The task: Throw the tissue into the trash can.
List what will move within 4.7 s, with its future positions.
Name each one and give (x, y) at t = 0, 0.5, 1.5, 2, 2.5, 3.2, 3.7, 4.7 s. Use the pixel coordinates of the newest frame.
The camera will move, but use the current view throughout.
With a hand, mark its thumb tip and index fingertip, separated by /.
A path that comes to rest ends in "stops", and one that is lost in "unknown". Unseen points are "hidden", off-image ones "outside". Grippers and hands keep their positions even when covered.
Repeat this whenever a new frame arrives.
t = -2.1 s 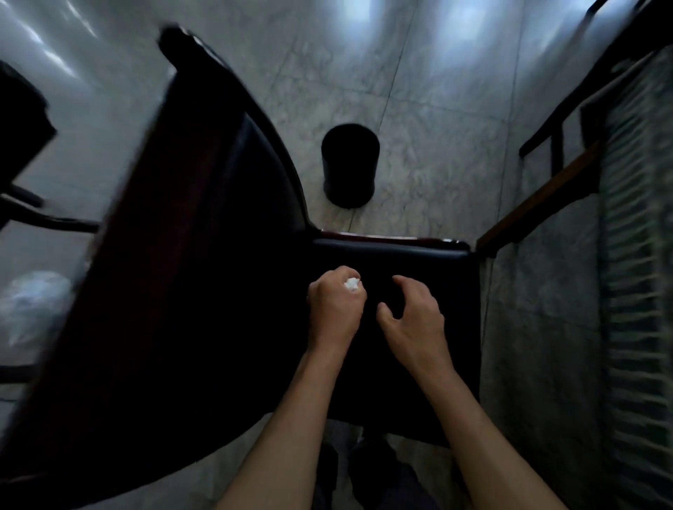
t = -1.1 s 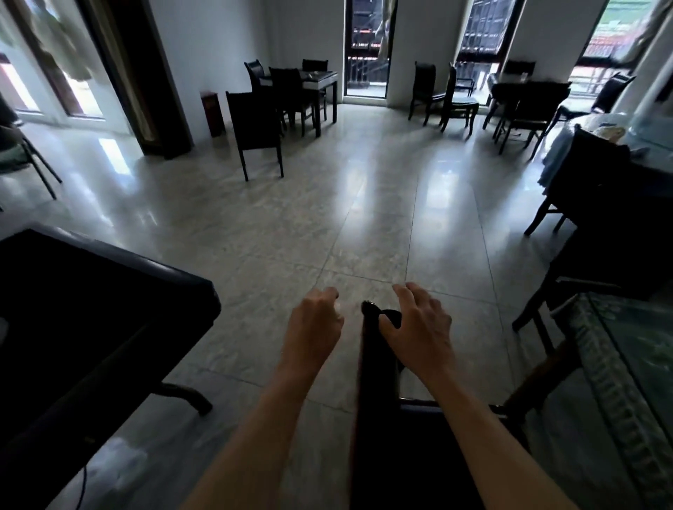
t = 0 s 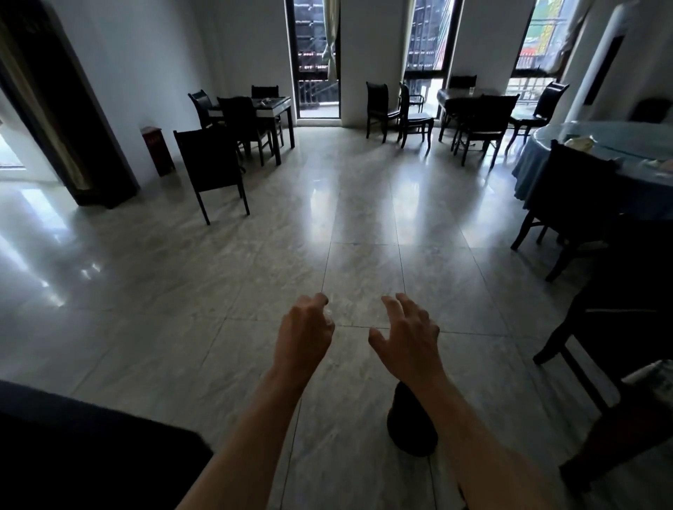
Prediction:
crumpled white tissue: (328, 313) (334, 241) (430, 194) (513, 222) (527, 265) (447, 361) (424, 388) hidden
left hand: (323, 313)/(325, 303) (331, 240)/(334, 233) (428, 191)/(433, 190) (512, 219)/(522, 218) (531, 266)/(536, 265) (450, 369)/(450, 367) (427, 394)/(426, 392) (426, 397)/(429, 396)
right hand: (370, 330)/(384, 298) (360, 254)/(374, 234) (446, 207)/(467, 200) (524, 230)/(556, 235) (530, 276)/(560, 288) (449, 377)/(454, 391) (425, 397)/(427, 407) (422, 406)/(427, 415)

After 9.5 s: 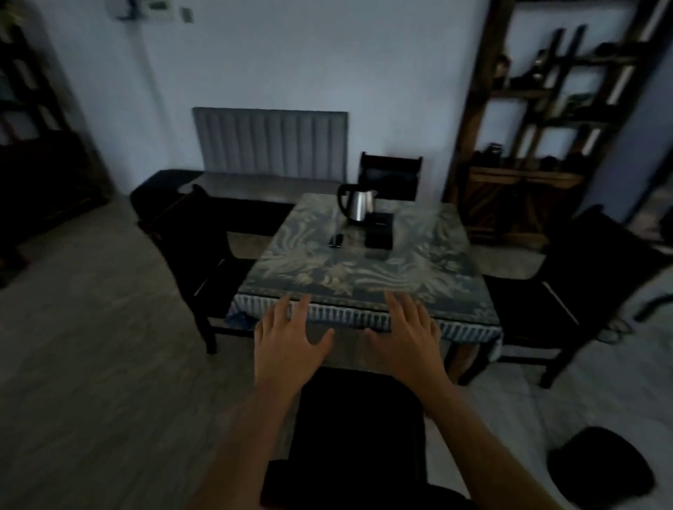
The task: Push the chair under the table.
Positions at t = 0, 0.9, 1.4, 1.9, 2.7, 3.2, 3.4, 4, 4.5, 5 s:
dark wooden chair: (357, 447) (357, 447) (357, 466) (355, 463) (353, 429) (358, 392) (359, 381) (362, 361) (361, 356) (363, 363)
left hand: (331, 329)/(305, 295) (239, 453)/(235, 461) (303, 469)/(304, 472) (310, 482)/(313, 489) (301, 424)/(301, 429) (318, 384)/(309, 389) (321, 369)/(311, 372) (327, 350)/(320, 357) (327, 344)/(323, 354) (333, 357)/(331, 364)
right hand: (366, 328)/(389, 292) (472, 492)/(519, 495) (433, 500)/(429, 499) (396, 499)/(397, 496) (384, 447)/(396, 451) (385, 400)/(392, 401) (385, 385)/(390, 387) (387, 363)/(390, 365) (389, 355)/(389, 360) (399, 371)/(400, 376)

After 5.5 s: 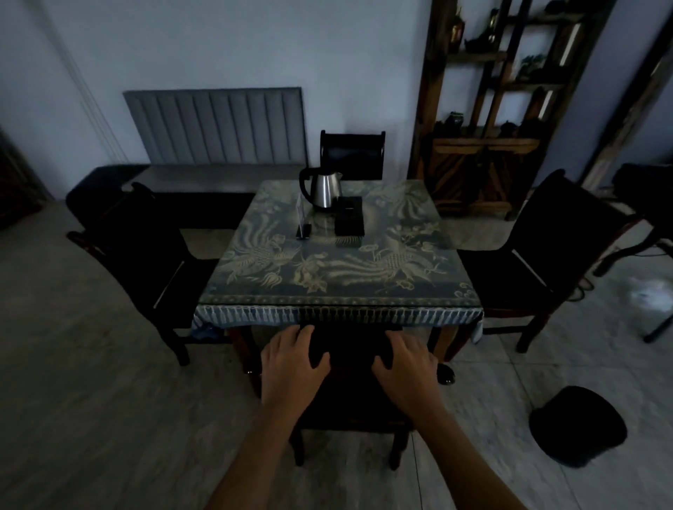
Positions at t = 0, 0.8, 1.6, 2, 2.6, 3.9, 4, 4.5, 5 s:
left hand: (327, 352)/(310, 327) (235, 309)/(205, 279) outside outside outside (15, 138)/(4, 124) (32, 134)/(23, 121) (104, 121)/(106, 108) (142, 128)/(157, 117)
right hand: (376, 355)/(387, 331) (258, 297)/(273, 255) outside outside outside (27, 141)/(42, 127) (43, 137)/(57, 124) (113, 126)/(128, 116) (149, 133)/(161, 126)

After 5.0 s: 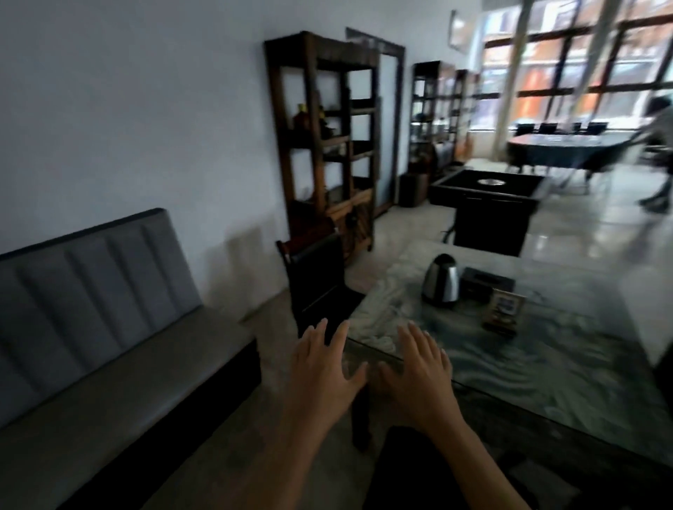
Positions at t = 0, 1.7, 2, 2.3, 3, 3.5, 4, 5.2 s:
dark wooden chair: (415, 473) outside outside outside outside outside (454, 494) (456, 462)
left hand: (366, 363)/(344, 320) outside outside outside outside outside (423, 486)/(414, 481) (436, 435)/(421, 440)
right hand: (379, 360)/(400, 323) outside outside outside outside outside outside (501, 470)/(497, 478)

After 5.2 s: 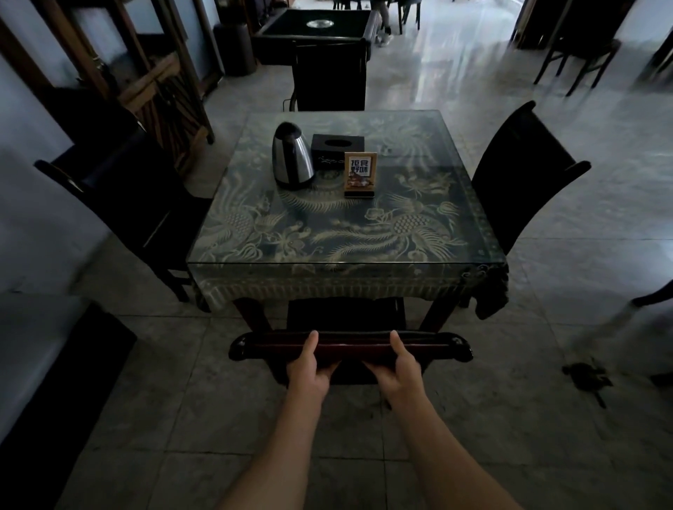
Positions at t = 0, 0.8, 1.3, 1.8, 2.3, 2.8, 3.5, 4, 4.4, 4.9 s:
dark wooden chair: (347, 342) (339, 357) (316, 379) (316, 379) (316, 379) hidden hidden hidden hidden hidden
left hand: (322, 333)/(311, 340) (293, 349)/(286, 350) (220, 348)/(187, 304) (89, 344)/(42, 305) (19, 266)/outside outside outside outside outside (2, 86)/(3, 80)
right hand: (385, 334)/(383, 339) (355, 355)/(353, 356) (276, 339)/(292, 284) (139, 318)/(157, 260) (49, 247)/(57, 201) (10, 208)/(20, 191) outside outside outside (13, 92)/(30, 80)

